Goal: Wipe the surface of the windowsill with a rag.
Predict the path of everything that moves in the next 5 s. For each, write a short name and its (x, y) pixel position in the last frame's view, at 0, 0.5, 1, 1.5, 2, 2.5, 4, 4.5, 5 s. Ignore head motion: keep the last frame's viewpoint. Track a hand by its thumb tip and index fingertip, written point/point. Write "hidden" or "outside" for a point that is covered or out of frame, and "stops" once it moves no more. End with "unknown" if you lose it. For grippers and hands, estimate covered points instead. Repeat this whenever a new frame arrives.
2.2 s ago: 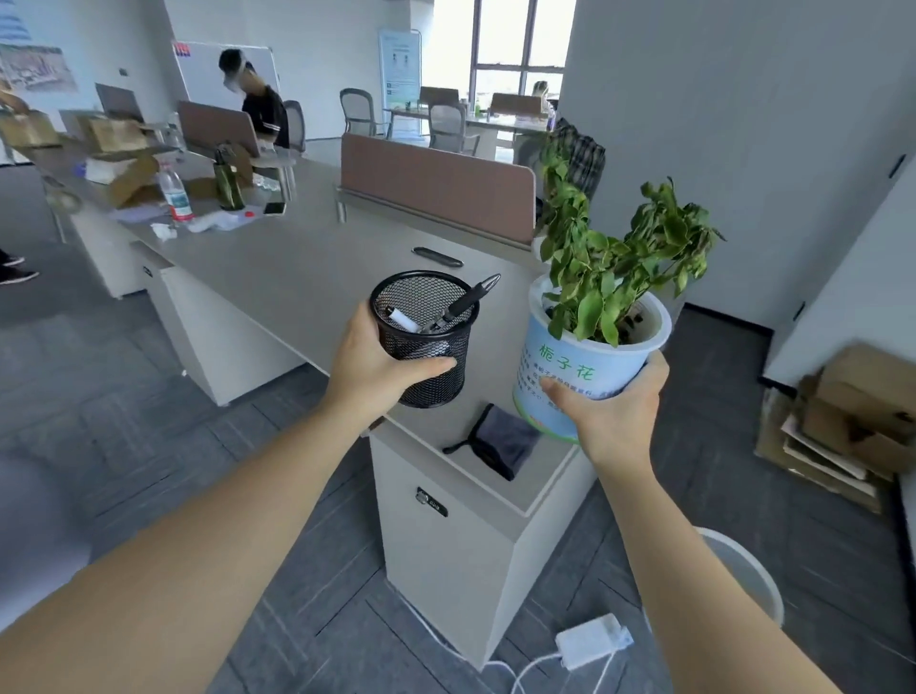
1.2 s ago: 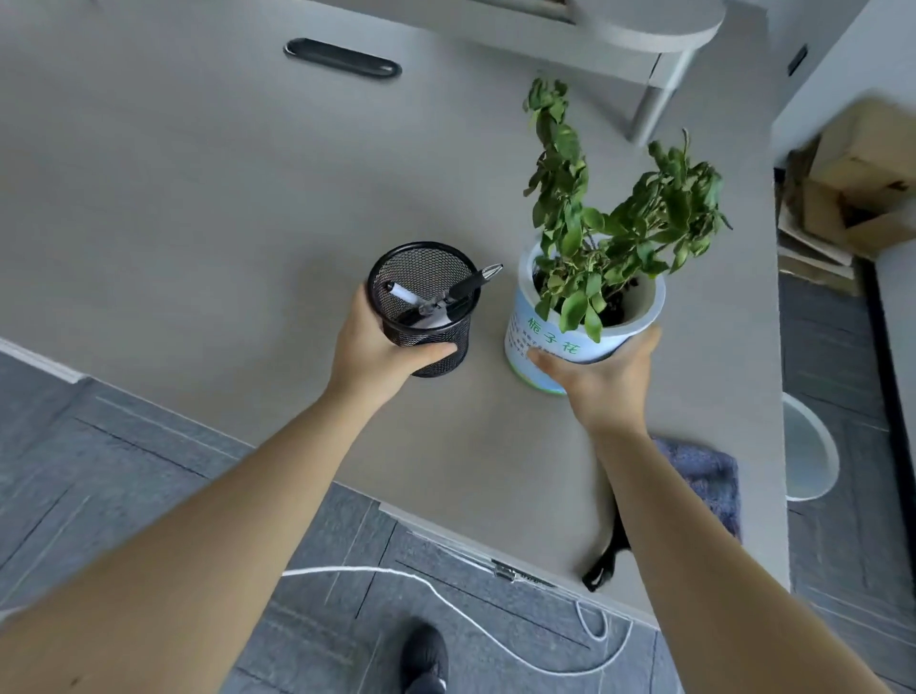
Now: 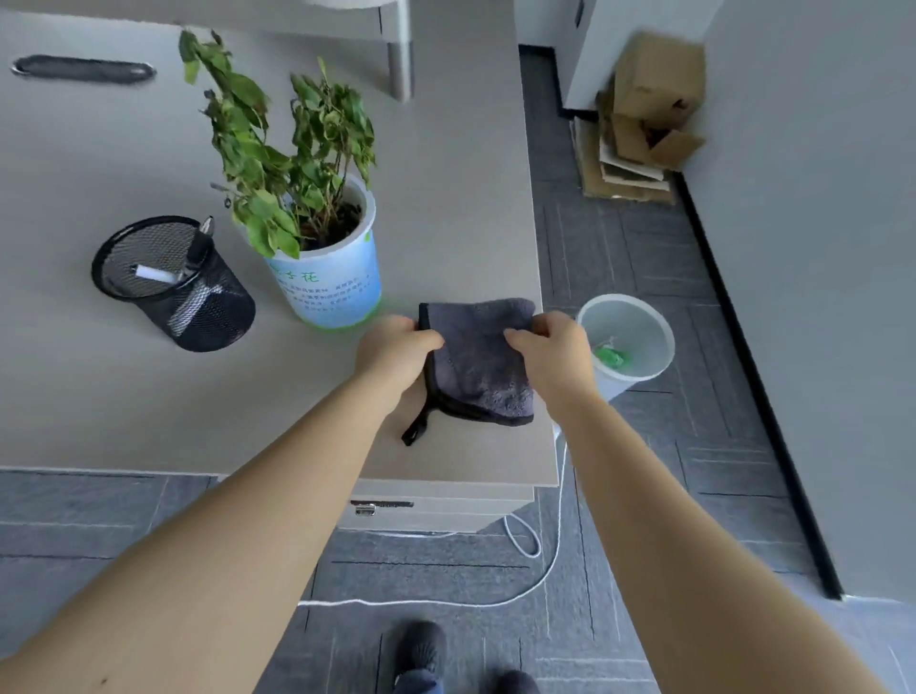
dark gray rag: (479, 361) outside outside outside outside outside outside outside outside
left hand: (452, 341)/(439, 343) outside outside outside outside outside outside outside outside
right hand: (509, 329)/(511, 338) outside unknown

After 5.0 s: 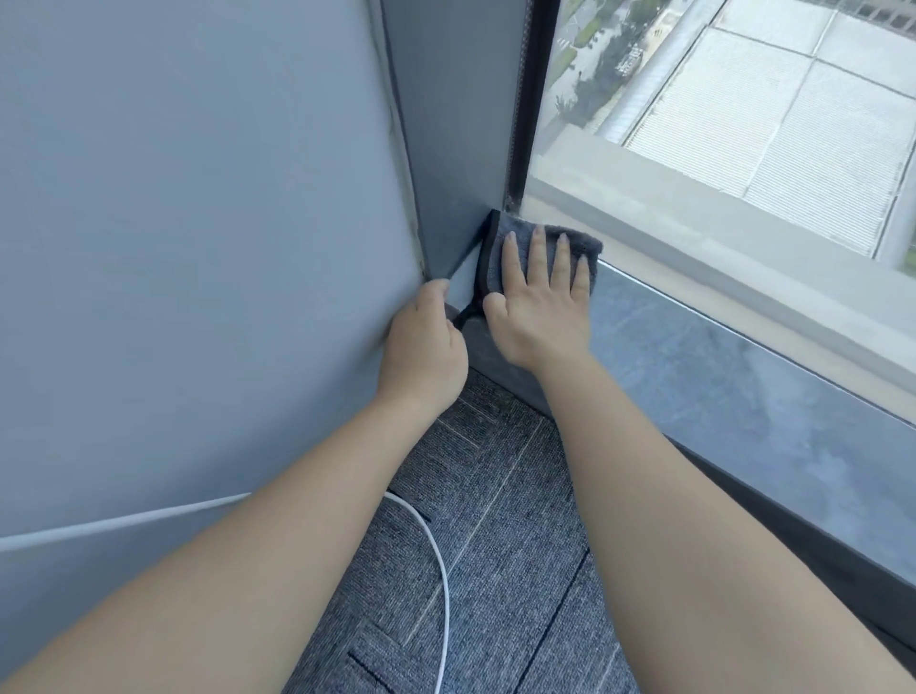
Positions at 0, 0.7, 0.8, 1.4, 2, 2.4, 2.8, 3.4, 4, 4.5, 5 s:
dark gray rag: (541, 269) (523, 268) (536, 269) (753, 381) (745, 413) (786, 437) outside outside outside outside outside
left hand: (435, 319)/(435, 277) (447, 326)/(449, 285) (457, 321)/(463, 285) (605, 363)/(614, 329) (660, 405)/(670, 362) (725, 431)/(722, 402) (834, 502)/(822, 468) (866, 533)/(848, 506) outside outside outside
right hand: (497, 285)/(513, 228) (477, 276)/(497, 229) (491, 277)/(512, 229) (697, 375)/(727, 326) (694, 406)/(720, 350) (734, 436)/(762, 375) (914, 528)/outside (906, 517)/(906, 443) outside outside outside

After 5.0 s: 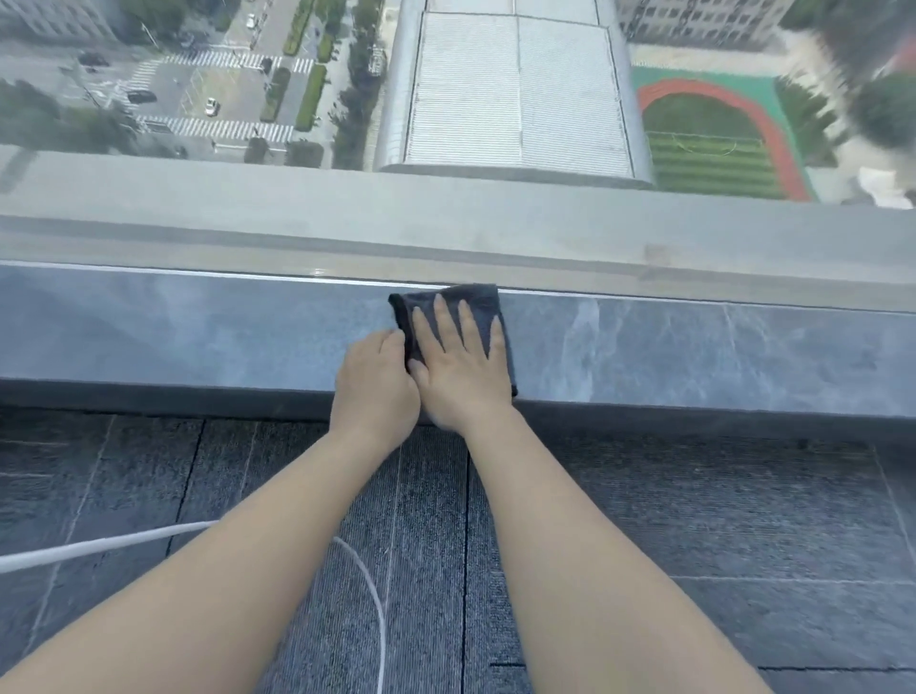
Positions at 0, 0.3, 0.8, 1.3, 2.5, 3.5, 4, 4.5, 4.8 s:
dark gray rag: (455, 341) (504, 349) (701, 341) (759, 349) outside (885, 358) outside outside outside
left hand: (391, 368)/(398, 353) (443, 367)/(450, 339) (598, 361)/(587, 340) (676, 386)/(662, 342) (826, 375)/(789, 336) (847, 375)/(809, 339) outside/(876, 332) outside outside
right hand: (413, 351)/(417, 301) (464, 356)/(470, 307) (669, 345)/(667, 299) (726, 349)/(724, 302) outside (854, 368)/(854, 318) outside outside outside

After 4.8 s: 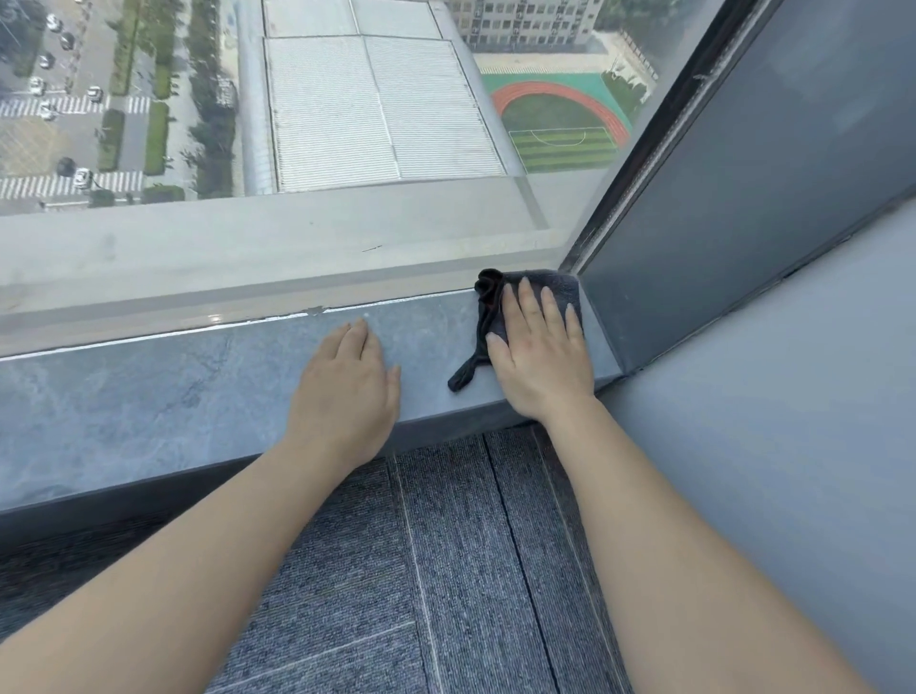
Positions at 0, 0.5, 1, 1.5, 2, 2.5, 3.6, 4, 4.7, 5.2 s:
dark gray rag: (530, 322) (558, 318) (538, 337) (496, 330) (529, 314) (271, 394) hidden hidden hidden hidden
left hand: (394, 358)/(370, 317) (407, 361)/(371, 317) (366, 395)/(352, 346) (360, 379)/(352, 343) (355, 374)/(354, 339) (192, 401)/(223, 389) unknown
right hand: (491, 327)/(508, 280) (527, 325)/(547, 280) (495, 348)/(529, 305) (456, 345)/(479, 294) (488, 328)/(515, 283) (211, 429)/(220, 364) unknown

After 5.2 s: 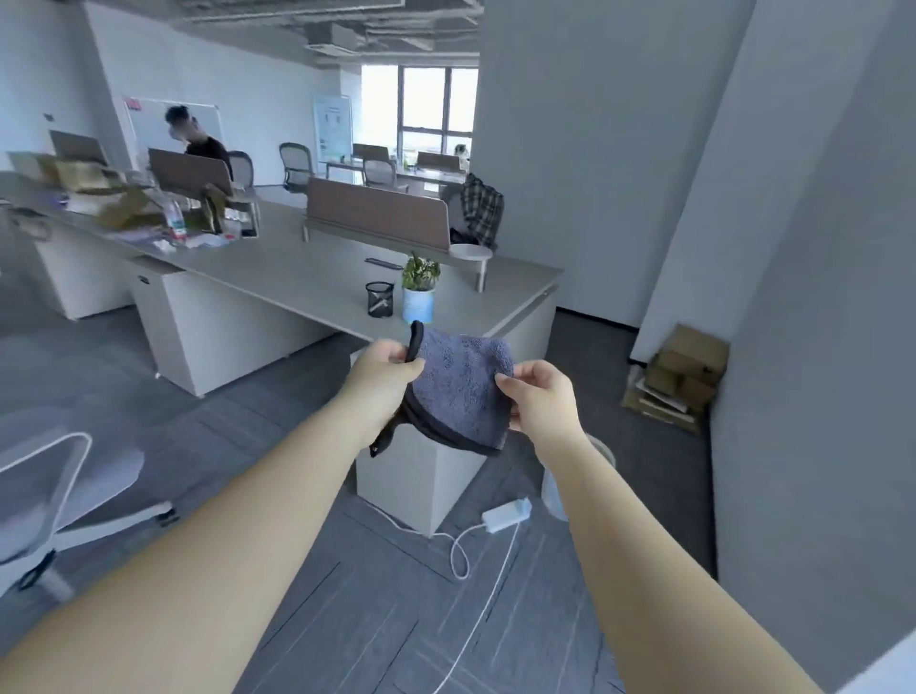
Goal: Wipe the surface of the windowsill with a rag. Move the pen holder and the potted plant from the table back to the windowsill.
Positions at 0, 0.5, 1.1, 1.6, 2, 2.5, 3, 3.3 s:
plant in light blue pot: (418, 302) (418, 302) (418, 302) (418, 302) (418, 302) (415, 293) (413, 295) (414, 283)
dark gray rag: (459, 389) (431, 313) (426, 326) (429, 340) stops
left hand: (420, 357)/(423, 356) (400, 310)/(416, 296) (407, 315)/(415, 312) (411, 322)/(414, 322) (380, 302)/(367, 297) (387, 301)/(373, 293) (382, 295)/(377, 294) (382, 286)/(378, 286)
right hand: (497, 378)/(508, 382) (455, 312)/(458, 309) (444, 328)/(442, 323) (440, 329)/(450, 329) (400, 307)/(435, 303) (398, 301)/(431, 297) (399, 302)/(427, 299) (400, 287)/(430, 287)

